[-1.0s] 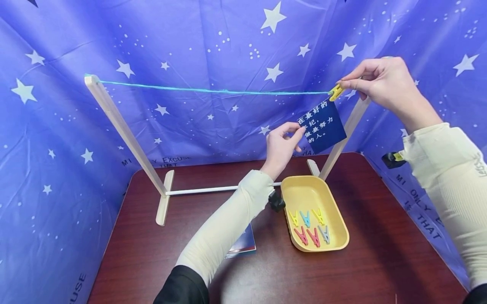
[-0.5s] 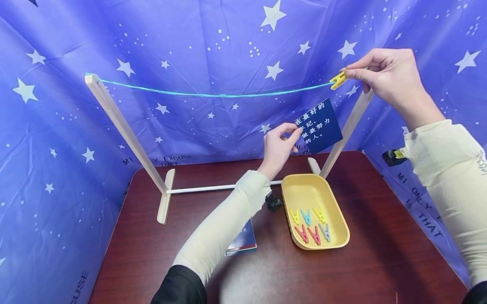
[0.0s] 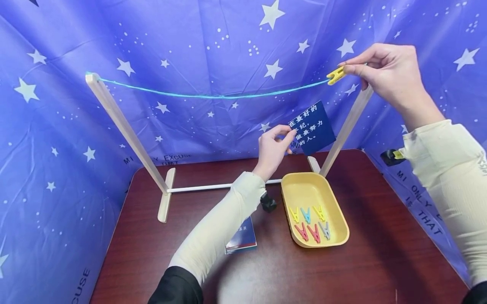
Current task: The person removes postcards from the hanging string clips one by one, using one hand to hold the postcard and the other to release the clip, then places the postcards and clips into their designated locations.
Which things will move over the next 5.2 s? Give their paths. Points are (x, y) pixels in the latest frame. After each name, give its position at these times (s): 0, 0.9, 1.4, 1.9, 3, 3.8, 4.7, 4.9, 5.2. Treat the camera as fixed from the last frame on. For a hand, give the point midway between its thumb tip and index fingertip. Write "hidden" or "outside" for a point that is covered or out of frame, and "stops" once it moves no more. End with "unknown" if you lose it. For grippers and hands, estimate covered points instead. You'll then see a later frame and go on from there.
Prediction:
dark blue postcard with white Chinese text: (312, 128) (300, 136) (287, 143) (276, 151) (253, 182) (240, 198) (235, 213) (236, 216) (236, 218)
yellow clothespin: (336, 76) (334, 82) (324, 100) (314, 126) (299, 160) (295, 171) (293, 188) (293, 190) (292, 192)
left hand: (303, 130) (292, 138) (278, 143) (264, 148) (243, 171) (231, 187) (225, 202) (226, 204) (228, 206)
right hand: (353, 65) (353, 73) (344, 91) (328, 120) (307, 154) (302, 165) (297, 181) stops

